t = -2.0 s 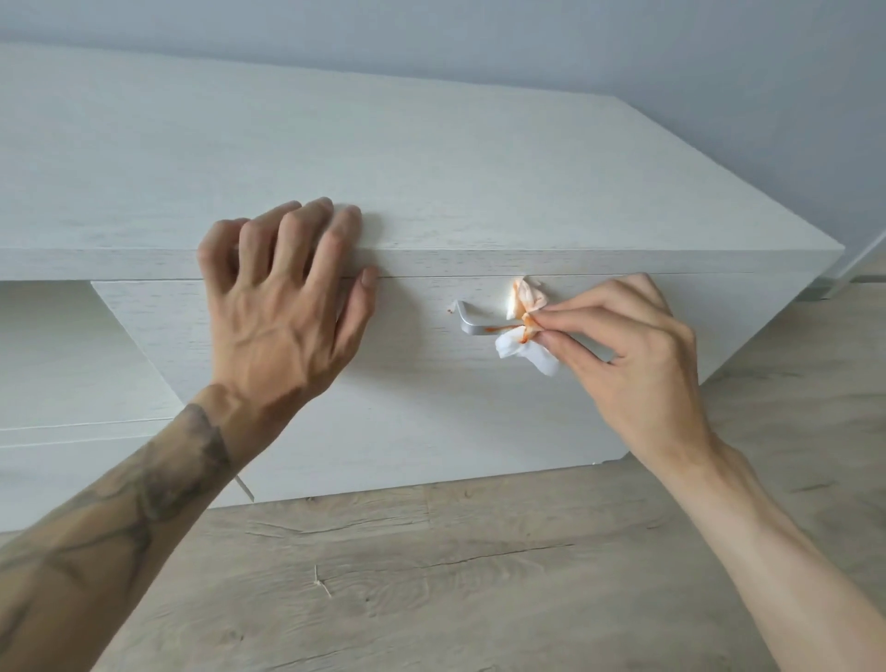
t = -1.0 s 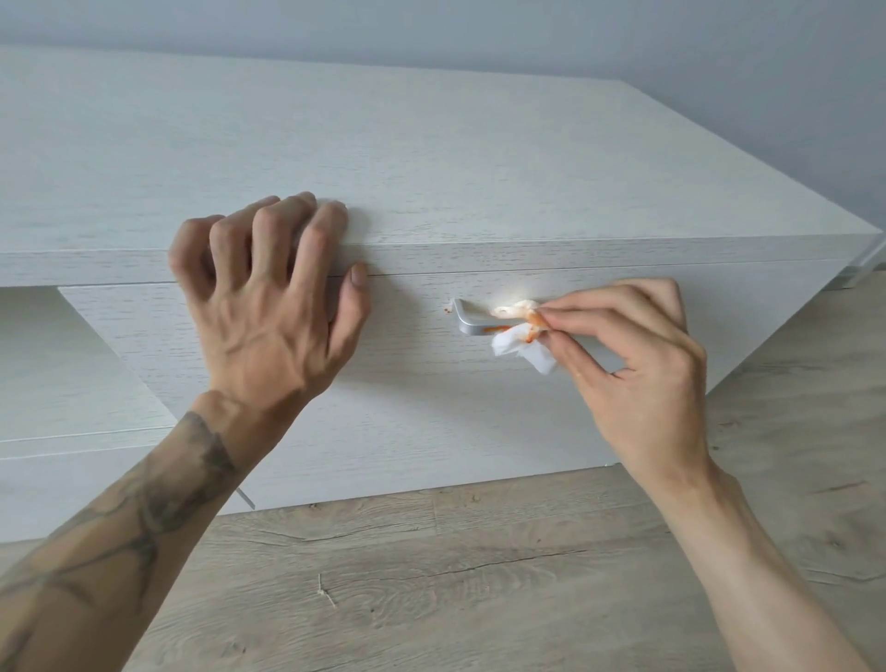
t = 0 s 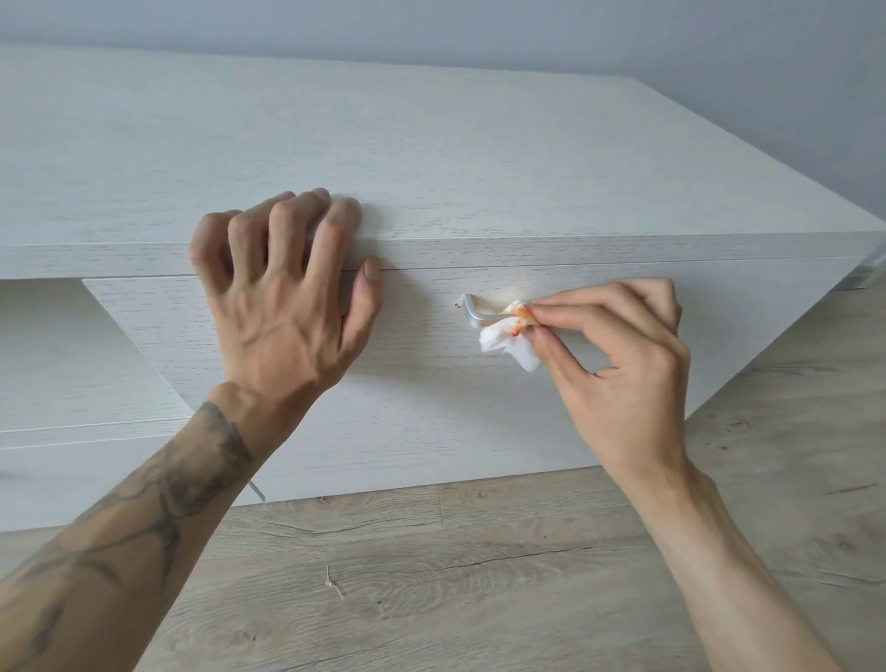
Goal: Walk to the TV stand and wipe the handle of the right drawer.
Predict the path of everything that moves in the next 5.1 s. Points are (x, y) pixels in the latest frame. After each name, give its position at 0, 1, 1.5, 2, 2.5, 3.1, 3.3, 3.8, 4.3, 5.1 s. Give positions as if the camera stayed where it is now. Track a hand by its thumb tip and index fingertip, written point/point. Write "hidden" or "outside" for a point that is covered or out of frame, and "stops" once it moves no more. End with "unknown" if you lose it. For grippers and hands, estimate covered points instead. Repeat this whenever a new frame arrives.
white wet wipe with orange stains: (509, 334) (474, 323) (471, 313) (474, 315) (470, 321) (483, 317) (467, 316) (604, 288) (593, 294) (588, 290)
right hand: (537, 317)/(534, 314) (473, 308)/(470, 312) (464, 302)/(472, 310) (467, 303)/(470, 311) (477, 308)/(482, 319) (509, 320)/(512, 315) (486, 316)/(487, 313) (640, 304)/(641, 295) (613, 303)/(615, 281) (584, 331)/(601, 300)

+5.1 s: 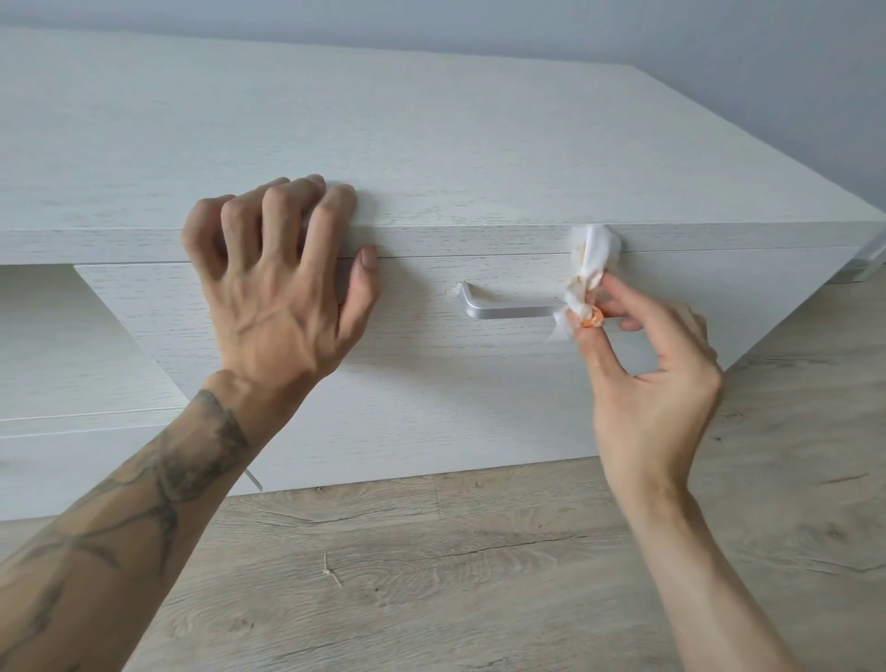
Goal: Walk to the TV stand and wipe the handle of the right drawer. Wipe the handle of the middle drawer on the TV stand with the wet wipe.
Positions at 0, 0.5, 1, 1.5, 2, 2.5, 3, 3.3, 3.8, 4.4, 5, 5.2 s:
white wet wipe with orange stains: (586, 280) (461, 282) (529, 310) (545, 304) (385, 317) outside outside outside outside outside outside outside
left hand: (350, 238)/(321, 195) (350, 236)/(321, 193) (352, 237)/(323, 195) (351, 242)/(323, 192) (293, 297)/(275, 202) outside outside outside outside outside outside outside
right hand: (580, 321)/(599, 290) (464, 321)/(466, 299) (566, 322)/(565, 314) (567, 317)/(569, 316) (418, 334)/(415, 323) outside outside outside outside outside outside outside

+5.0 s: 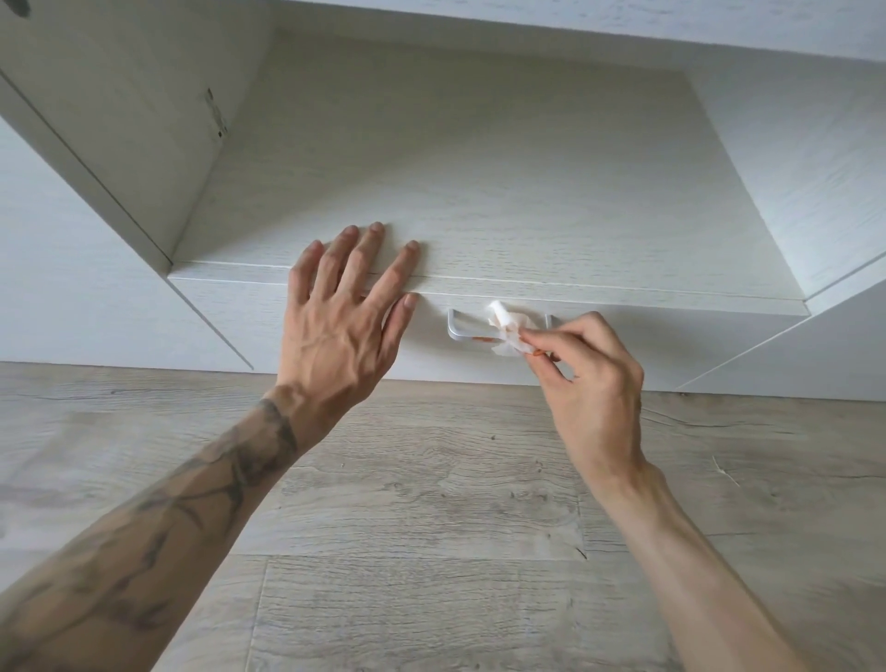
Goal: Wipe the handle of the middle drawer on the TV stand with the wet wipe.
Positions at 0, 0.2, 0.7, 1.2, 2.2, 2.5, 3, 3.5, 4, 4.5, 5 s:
white wet wipe with orange stains: (508, 328) (476, 329) (495, 328) (473, 325) (450, 323) (445, 322) (453, 327) (446, 331) (476, 332) (524, 332) (549, 327)
left hand: (405, 289)/(400, 235) (406, 288)/(399, 236) (403, 288)/(399, 236) (395, 285)/(393, 235) (388, 286)/(380, 236) stops
right hand: (535, 349)/(535, 330) (512, 345)/(507, 326) (522, 346)/(521, 332) (498, 346)/(497, 326) (454, 322)/(452, 324) (451, 318)/(452, 319) (456, 329)/(459, 330) (452, 332)/(453, 325) (489, 344)/(489, 328) (544, 346)/(545, 326) (551, 349)/(557, 318)

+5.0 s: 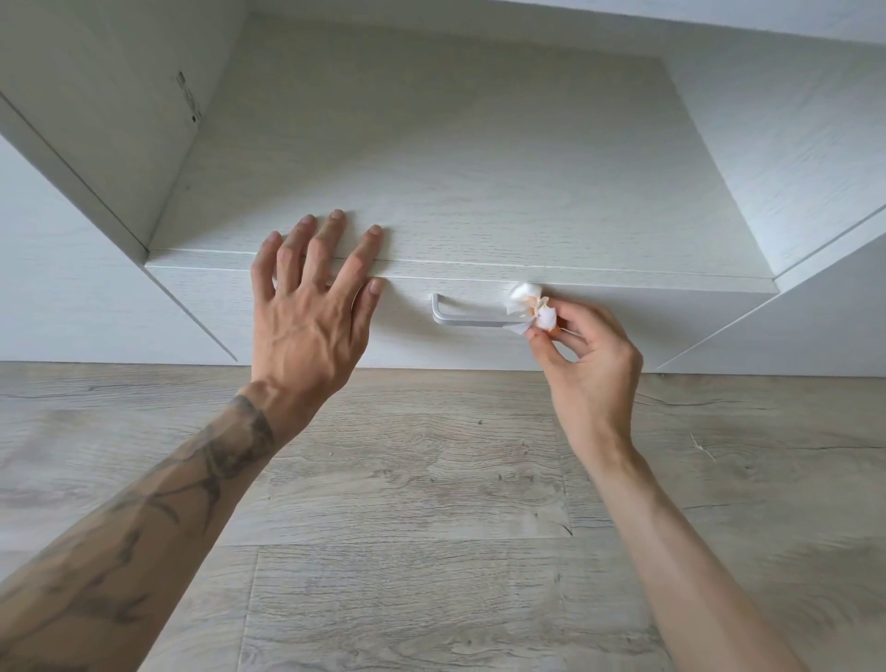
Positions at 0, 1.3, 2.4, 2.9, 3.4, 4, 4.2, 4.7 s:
white wet wipe with orange stains: (532, 309) (517, 314) (514, 315) (503, 322) (431, 315) (470, 319) (514, 318) (547, 329)
right hand: (534, 331)/(539, 300) (525, 341)/(535, 310) (533, 322)/(541, 315) (528, 327)/(526, 308) (451, 318)/(452, 314) (486, 323)/(489, 312) (528, 329)/(530, 311) (557, 334)/(563, 320)

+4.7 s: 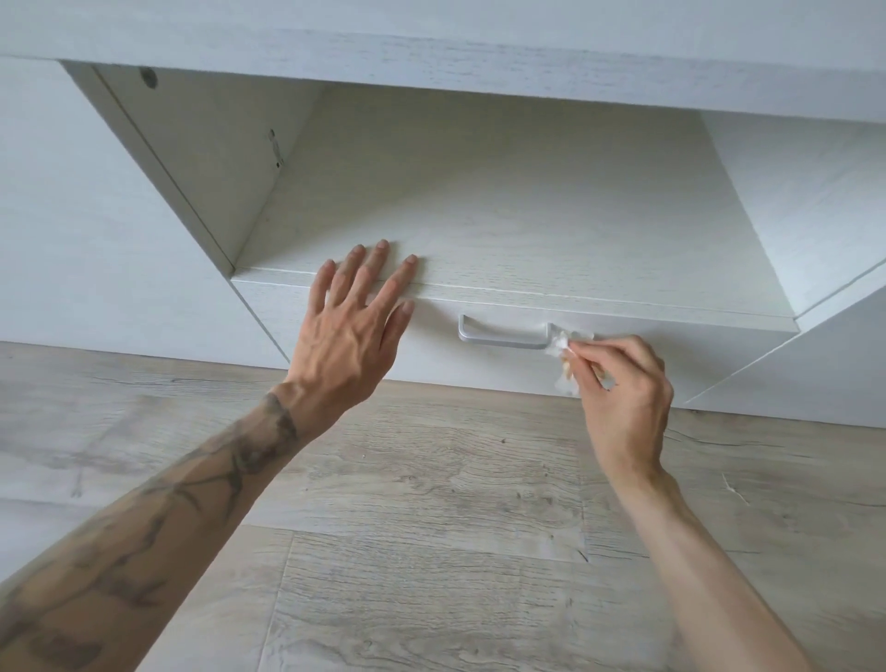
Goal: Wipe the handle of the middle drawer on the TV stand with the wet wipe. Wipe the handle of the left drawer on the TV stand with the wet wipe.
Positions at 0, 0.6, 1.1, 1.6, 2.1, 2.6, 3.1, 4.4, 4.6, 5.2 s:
white wet wipe with orange stains: (563, 353) (331, 228) outside outside outside outside outside outside outside outside
left hand: (405, 300)/(407, 254) (137, 255)/(152, 180) outside outside outside outside outside outside outside outside
right hand: (573, 359)/(578, 346) (343, 235)/(345, 227) outside outside outside outside outside outside outside outside

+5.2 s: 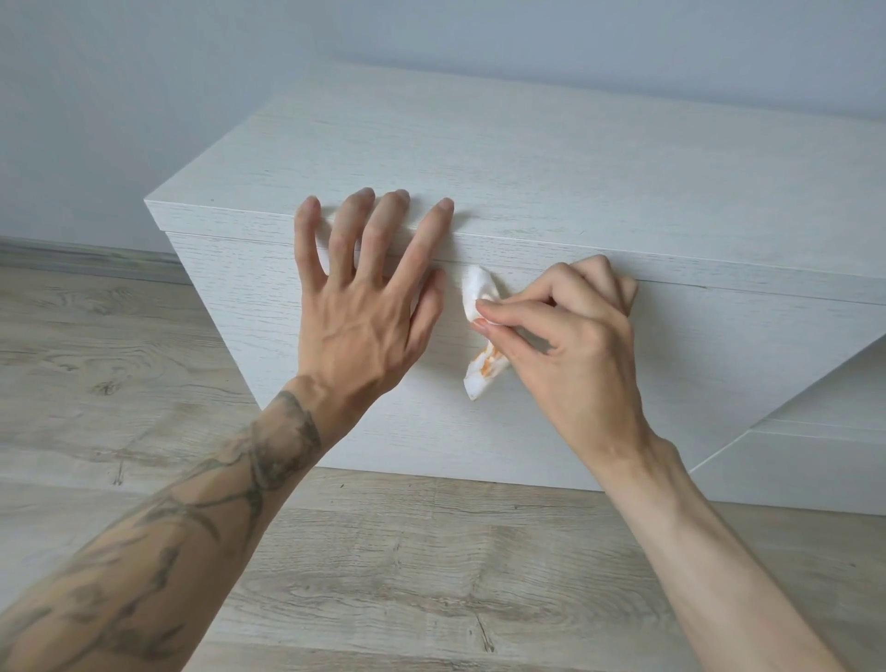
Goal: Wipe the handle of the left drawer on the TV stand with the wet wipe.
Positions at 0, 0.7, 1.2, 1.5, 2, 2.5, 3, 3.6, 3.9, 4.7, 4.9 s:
white wet wipe with orange stains: (482, 326) (480, 299) (482, 291) (485, 307) (474, 311) (586, 347) (604, 356) (582, 354) (589, 344) (599, 300) (594, 296)
right hand: (488, 313)/(491, 308) (493, 298)/(488, 315) (493, 295)/(483, 309) (518, 321)/(510, 328) (516, 311)/(497, 299) (602, 328)/(607, 320) (642, 326)/(637, 316) (607, 333)/(618, 306) (607, 339)/(611, 321) (547, 332)/(538, 341) (534, 323)/(526, 331)

